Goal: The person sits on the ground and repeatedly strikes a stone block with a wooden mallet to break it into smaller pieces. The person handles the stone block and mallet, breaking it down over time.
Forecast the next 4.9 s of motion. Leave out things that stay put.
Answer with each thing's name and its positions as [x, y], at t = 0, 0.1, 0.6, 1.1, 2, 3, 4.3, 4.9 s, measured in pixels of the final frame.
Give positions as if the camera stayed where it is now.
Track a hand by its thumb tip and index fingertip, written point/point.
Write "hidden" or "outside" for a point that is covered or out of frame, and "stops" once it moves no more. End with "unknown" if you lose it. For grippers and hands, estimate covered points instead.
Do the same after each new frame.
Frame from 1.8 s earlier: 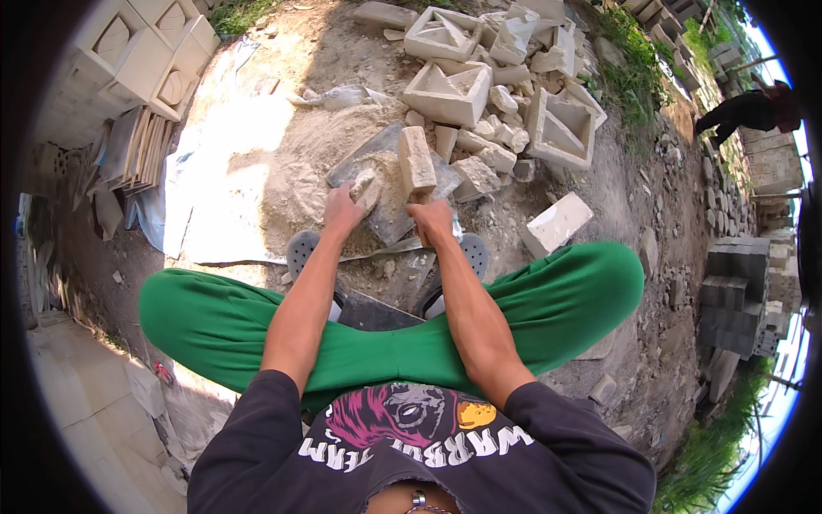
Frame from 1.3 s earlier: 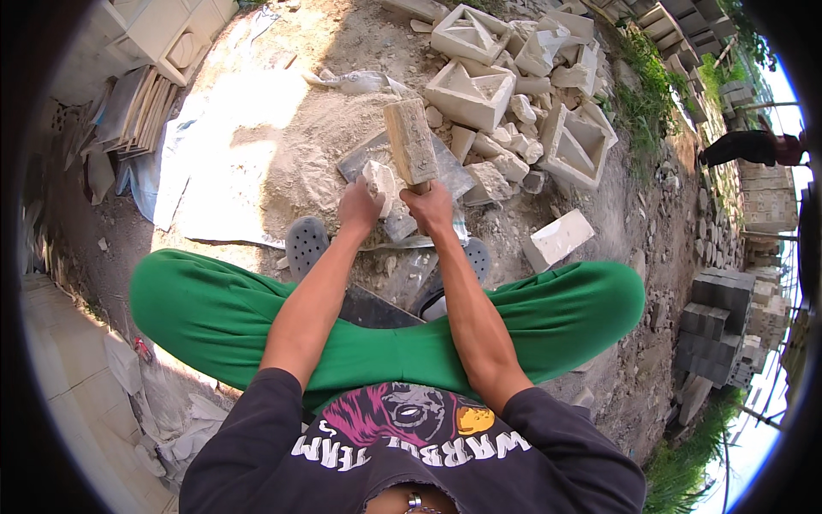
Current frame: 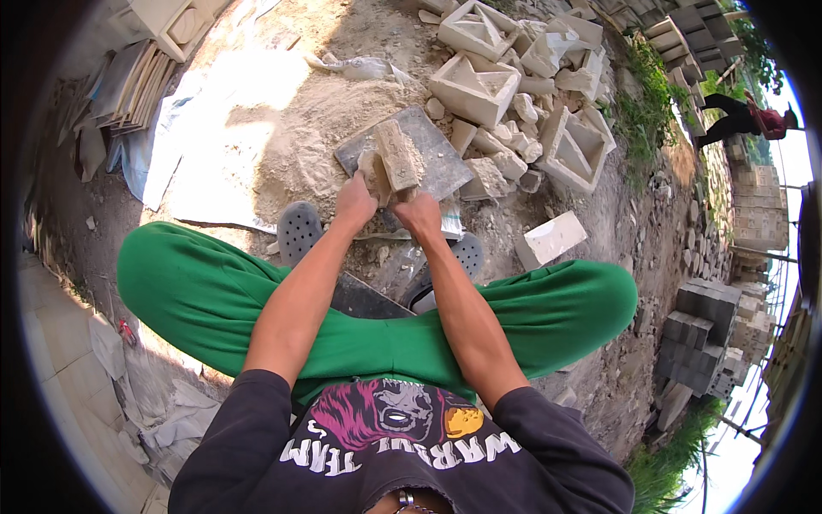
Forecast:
wooden mallet: [398, 157] [400, 157] [400, 159] [406, 160] [414, 145] [419, 131] [403, 154] [408, 146]
right hand: [395, 204]/[410, 201] [399, 205]/[411, 204] [399, 205]/[409, 204] [401, 206]/[410, 210] [400, 190]/[408, 193] [403, 179]/[409, 187] [403, 202]/[415, 203] [403, 197]/[411, 196]

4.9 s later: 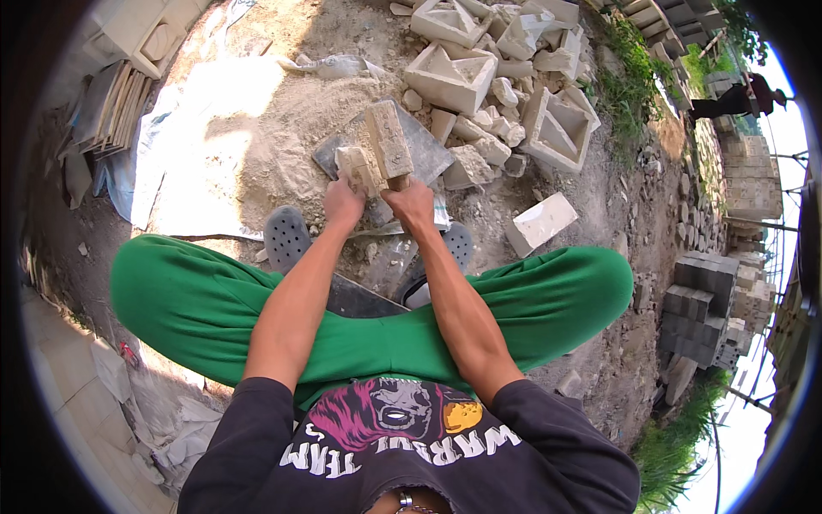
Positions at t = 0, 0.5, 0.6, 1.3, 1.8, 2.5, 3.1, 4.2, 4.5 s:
wooden mallet: [388, 140] [381, 146] [389, 129] [385, 141] [382, 137] [395, 134] [401, 123] [407, 139] [392, 147]
left hand: [365, 189]/[345, 177] [363, 190]/[338, 173] [363, 190]/[338, 173] [362, 189]/[331, 164] [359, 189]/[334, 156] [361, 175]/[348, 152] stops

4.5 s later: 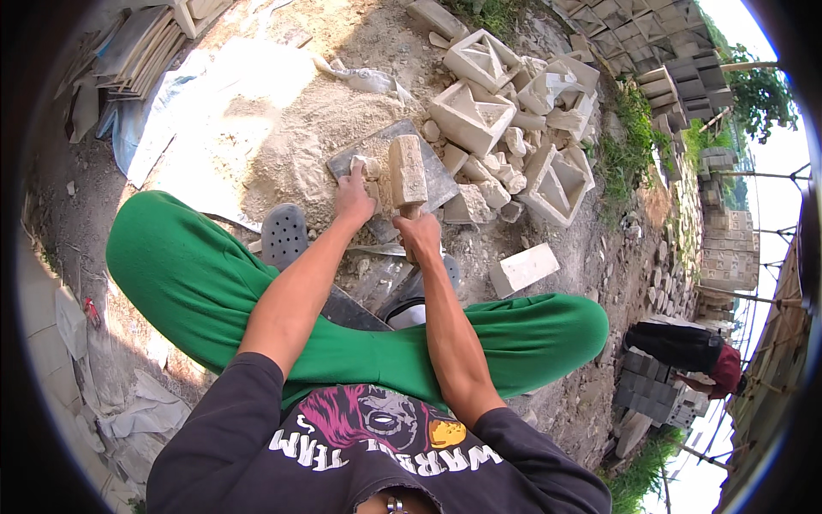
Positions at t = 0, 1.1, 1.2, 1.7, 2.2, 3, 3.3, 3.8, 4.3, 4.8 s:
wooden mallet: [407, 171] [414, 158] [409, 165] [406, 168] [402, 165] [407, 159] [393, 171] [393, 175] [393, 166] [390, 165]

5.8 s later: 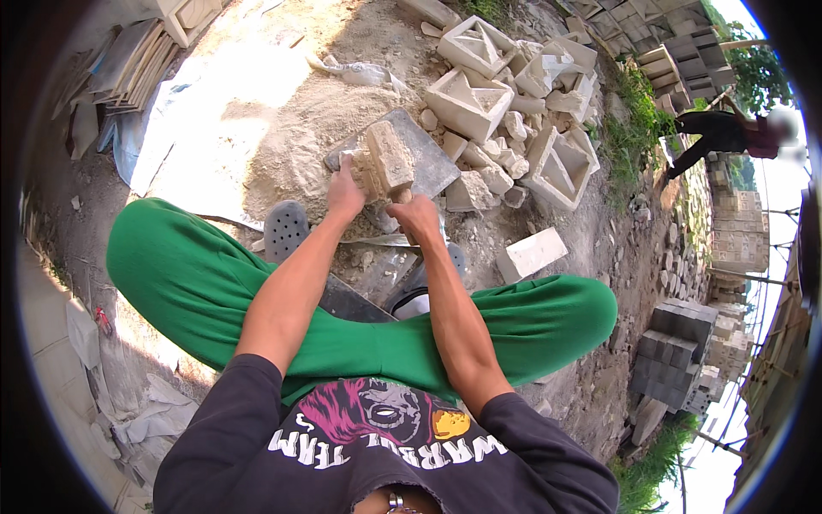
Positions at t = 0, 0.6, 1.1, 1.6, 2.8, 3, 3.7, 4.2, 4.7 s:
wooden mallet: [389, 157] [404, 136] [413, 144] [417, 163] [403, 140] [391, 159] [407, 159] [405, 156] [399, 158]
pale stone block chunk: [362, 170] [362, 174] [360, 170] [363, 171] [363, 170] [365, 167] [354, 162] [321, 190] [348, 159]
left hand: [364, 189]/[346, 155] [356, 190]/[346, 155] [361, 193]/[347, 155] [367, 191]/[351, 153] [363, 192]/[347, 155] [365, 190]/[351, 153] [356, 194]/[341, 167] [325, 193]/[306, 174] [348, 171]/[352, 149]

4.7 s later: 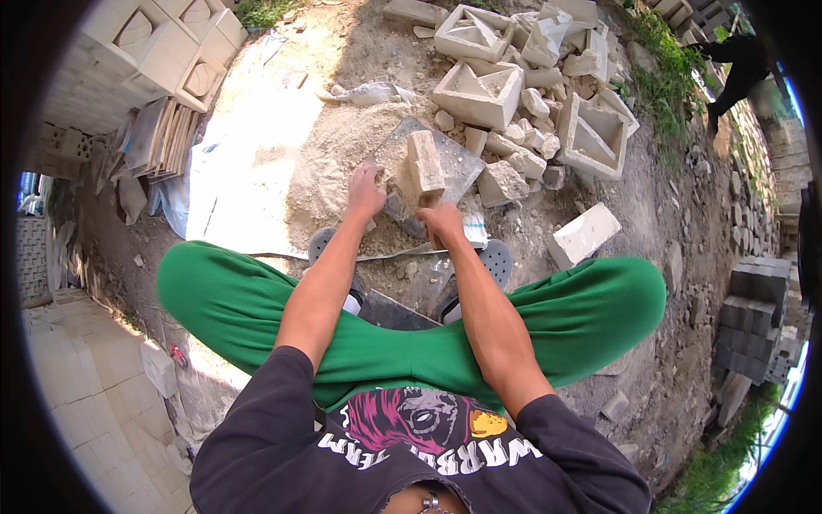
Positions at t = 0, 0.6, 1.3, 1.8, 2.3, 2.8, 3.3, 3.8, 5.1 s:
wooden mallet: [425, 164] [425, 152] [414, 147] [414, 143] [421, 142] [418, 147] [406, 154] [411, 156] [420, 160]
left hand: [380, 188]/[380, 166] [388, 194]/[382, 175] [388, 193]/[382, 193] [387, 193]/[384, 191] [385, 193]/[383, 189] [383, 193]/[381, 187] [382, 194]/[380, 187] [381, 193]/[381, 185] [392, 185]/[380, 180]
right hand: [419, 214]/[429, 220] [422, 205]/[430, 211] [414, 202]/[424, 204] [412, 198]/[421, 204] [414, 198]/[422, 201] [413, 200]/[422, 207] [409, 204]/[420, 207] [414, 204]/[423, 210] [416, 211]/[426, 220]

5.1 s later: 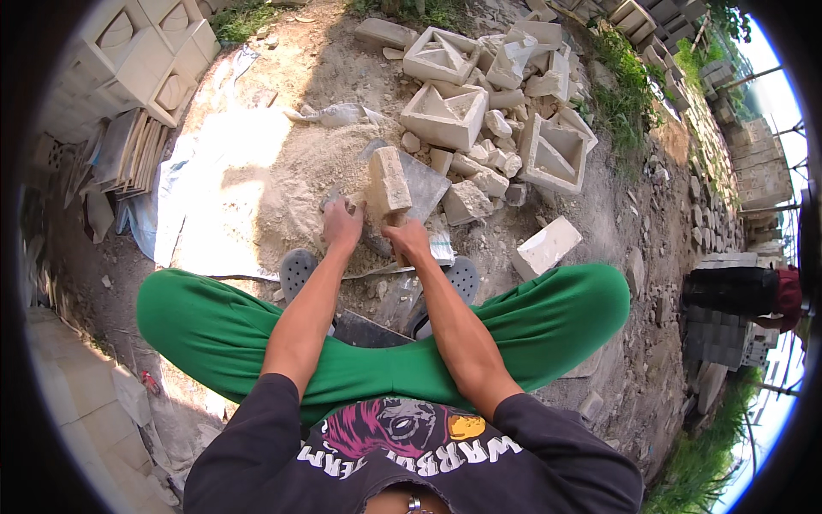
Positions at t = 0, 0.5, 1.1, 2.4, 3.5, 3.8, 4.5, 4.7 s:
wooden mallet: [389, 181] [400, 184] [387, 184] [382, 155] [385, 149] [384, 184] [386, 154] [379, 180]
right hand: [386, 231]/[395, 240] [393, 230]/[401, 240] [390, 230]/[400, 233] [381, 208]/[392, 207] [379, 205]/[390, 208] [384, 232]/[394, 234] [379, 209]/[389, 211] [378, 222]/[390, 220]

